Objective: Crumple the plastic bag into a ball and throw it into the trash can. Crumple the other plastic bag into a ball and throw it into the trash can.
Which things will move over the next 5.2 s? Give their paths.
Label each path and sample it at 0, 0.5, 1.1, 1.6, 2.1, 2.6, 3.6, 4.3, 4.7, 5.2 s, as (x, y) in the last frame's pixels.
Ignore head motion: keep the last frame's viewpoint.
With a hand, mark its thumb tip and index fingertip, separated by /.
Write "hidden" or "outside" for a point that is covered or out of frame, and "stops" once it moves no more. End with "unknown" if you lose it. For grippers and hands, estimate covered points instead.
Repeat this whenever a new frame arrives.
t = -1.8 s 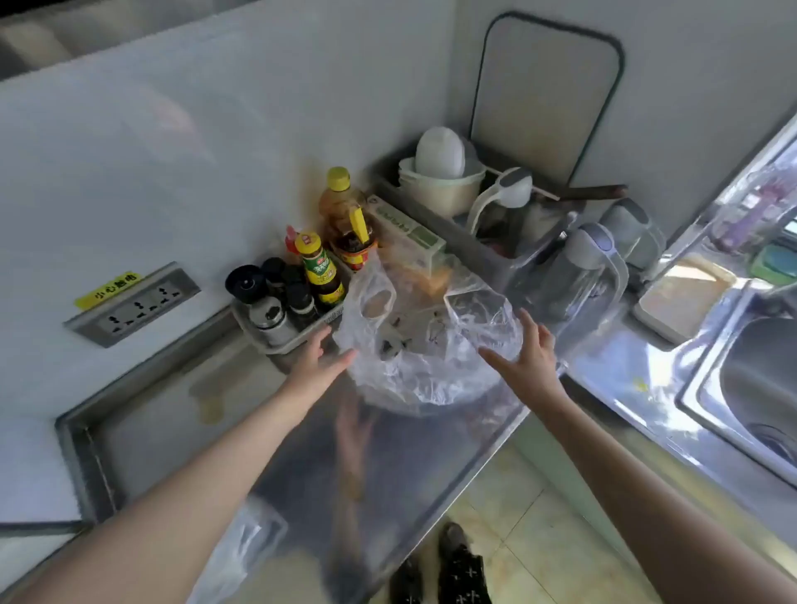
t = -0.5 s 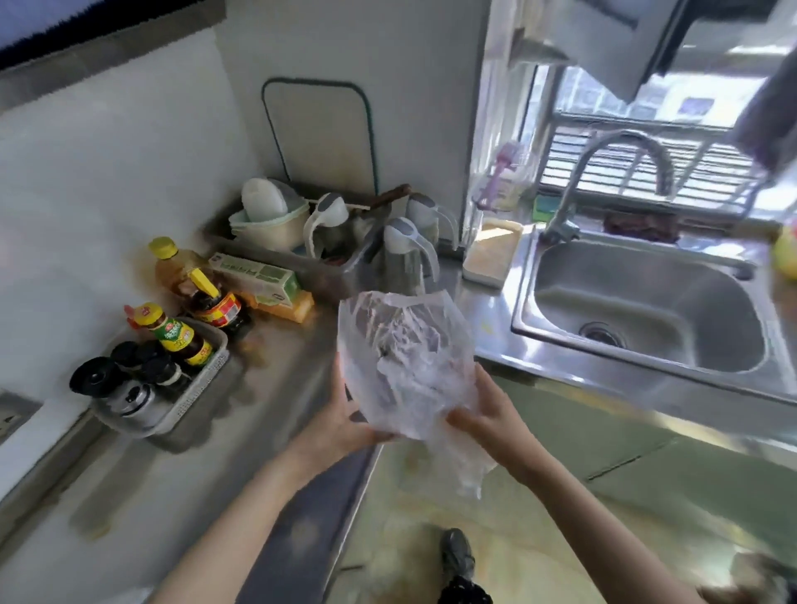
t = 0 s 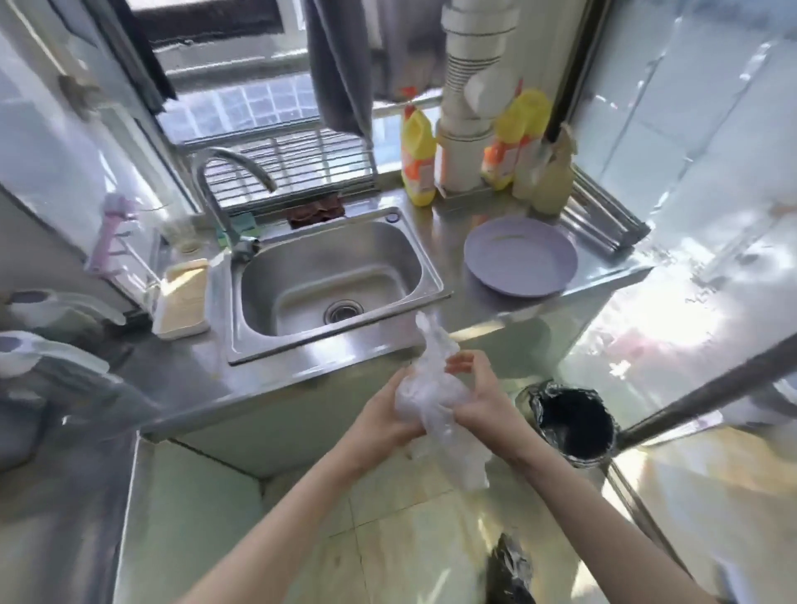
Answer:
large translucent plastic bag: (437, 401) (651, 359) (574, 414) (561, 429) stops
left hand: (447, 426)/(434, 381) (660, 348)/(644, 346) (531, 392)/(537, 388) (534, 395)/(539, 390) (555, 359)/(553, 345) (424, 426)/(405, 416) unknown
right hand: (427, 409)/(442, 362) (639, 357)/(635, 343) (588, 418)/(585, 411) (566, 413)/(579, 401) (610, 356)/(604, 340) (459, 390)/(440, 361) outside outside outside outside

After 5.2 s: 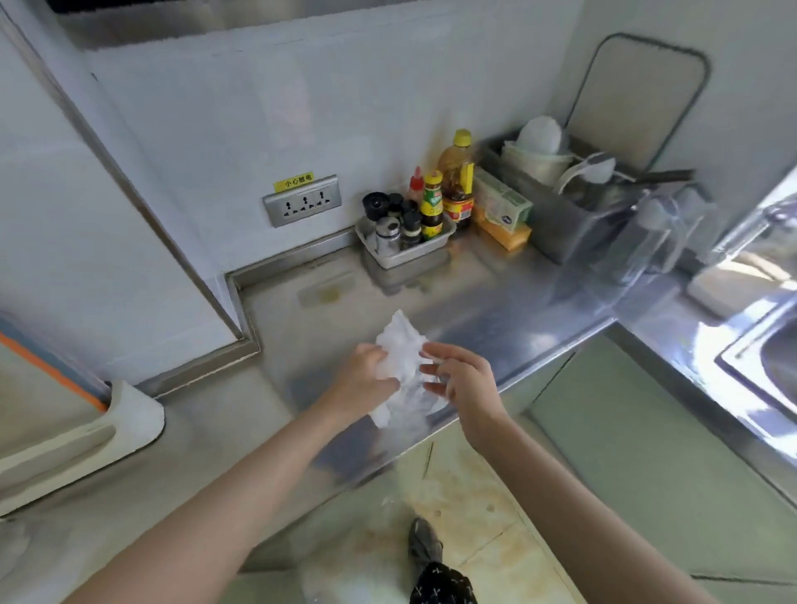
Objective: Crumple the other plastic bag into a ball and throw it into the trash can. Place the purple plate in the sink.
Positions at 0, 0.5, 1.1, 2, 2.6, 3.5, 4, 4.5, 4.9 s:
small white plastic bag: (405, 371) outside outside outside outside outside outside outside hidden
left hand: (395, 377)/(401, 359) outside outside outside outside outside outside outside outside
right hand: (441, 372)/(421, 355) outside outside outside outside outside outside outside outside

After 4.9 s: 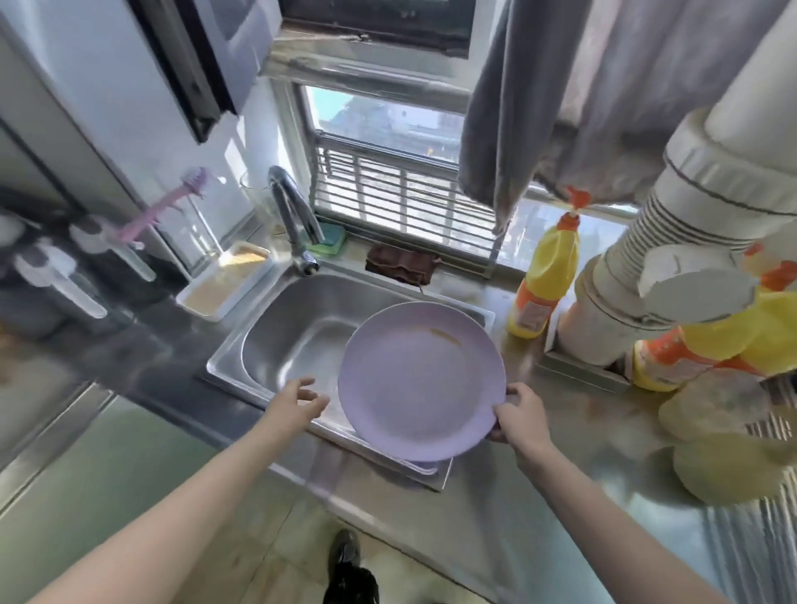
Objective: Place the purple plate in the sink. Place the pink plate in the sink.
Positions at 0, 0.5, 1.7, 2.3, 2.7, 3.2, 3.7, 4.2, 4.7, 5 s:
purple plate: (421, 381) (364, 358) (351, 377) (313, 385) stops
left hand: (327, 398)/(315, 382) (266, 355)/(270, 348) (273, 357)/(276, 345) (103, 435)/(100, 422) outside unknown
right hand: (494, 410)/(492, 394) (399, 374)/(401, 368) (386, 383)/(394, 378) (213, 370)/(213, 359) outside outside unknown

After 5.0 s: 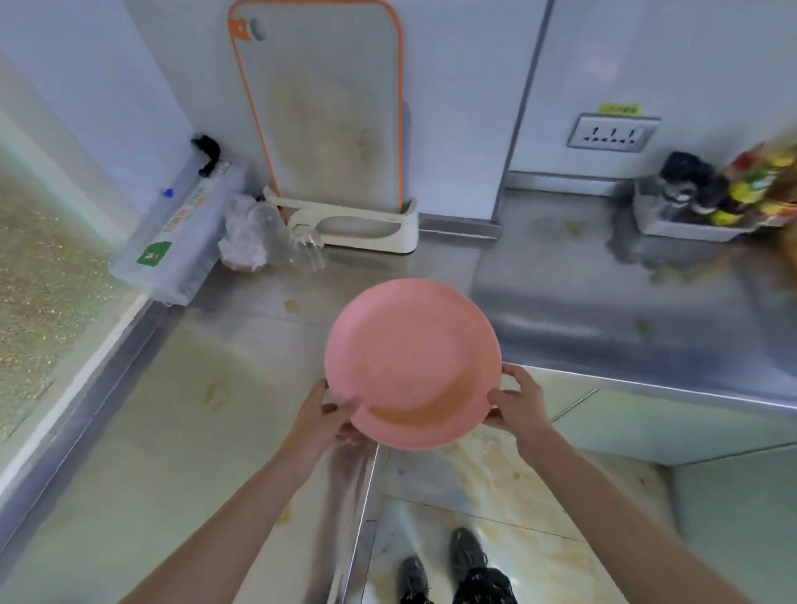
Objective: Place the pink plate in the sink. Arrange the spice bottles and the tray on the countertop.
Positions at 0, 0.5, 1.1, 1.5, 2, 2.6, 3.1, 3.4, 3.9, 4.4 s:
pink plate: (413, 362) (789, 490) outside outside outside outside outside outside hidden hidden
left hand: (358, 401)/(347, 385) (691, 460)/(696, 436) outside outside outside outside outside outside (784, 320)/outside (724, 261)/(708, 248)
right hand: (495, 402)/(490, 371) outside outside outside outside outside outside outside outside outside

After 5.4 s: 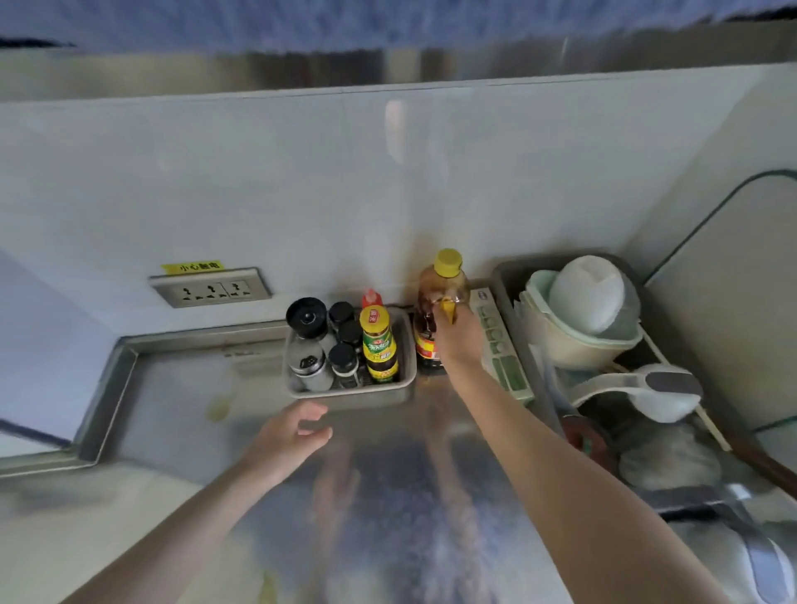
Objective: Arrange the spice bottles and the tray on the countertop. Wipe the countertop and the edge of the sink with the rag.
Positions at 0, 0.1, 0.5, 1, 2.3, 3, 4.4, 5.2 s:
large dark sauce bottle with yellow cap: (441, 309) (440, 309) (450, 337) (437, 313) (439, 308) (437, 312) (437, 312) hidden
left hand: (330, 430)/(327, 410) (317, 424)/(310, 405) (310, 374)/(293, 362) (318, 398)/(316, 386) (313, 404)/(299, 388) (290, 388)/(272, 383) outside outside
right hand: (437, 302)/(437, 315) (440, 305)/(438, 319) (456, 335)/(455, 354) (457, 308)/(458, 307) (441, 356)/(441, 346) (392, 374)/(397, 375) outside outside

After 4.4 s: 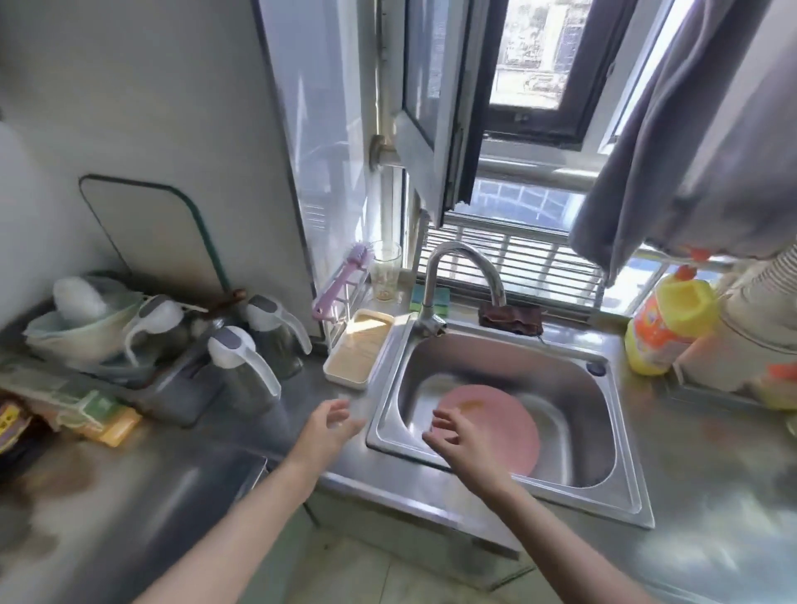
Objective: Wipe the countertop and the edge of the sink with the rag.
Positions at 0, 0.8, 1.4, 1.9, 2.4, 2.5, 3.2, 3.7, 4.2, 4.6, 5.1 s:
dark brown rag: (511, 319) (511, 319) (513, 316) (519, 308) (595, 364) (612, 374) (730, 448) (765, 508) (758, 551) outside outside
left hand: (363, 419)/(351, 403) (500, 367)/(490, 358) (492, 366)/(488, 360) (497, 368)/(496, 361) (609, 365)/(588, 336) (632, 385)/(609, 347) (711, 413)/(730, 431) (720, 464)/(734, 469) (719, 508)/(735, 510) outside (765, 570)/(734, 512)
right hand: (421, 432)/(429, 411) (555, 380)/(555, 374) (533, 310)/(547, 315) (531, 304)/(535, 304) (586, 346)/(596, 343) (598, 352)/(609, 352) (735, 433)/(723, 416) outside/(789, 486) (763, 549)/outside outside outside

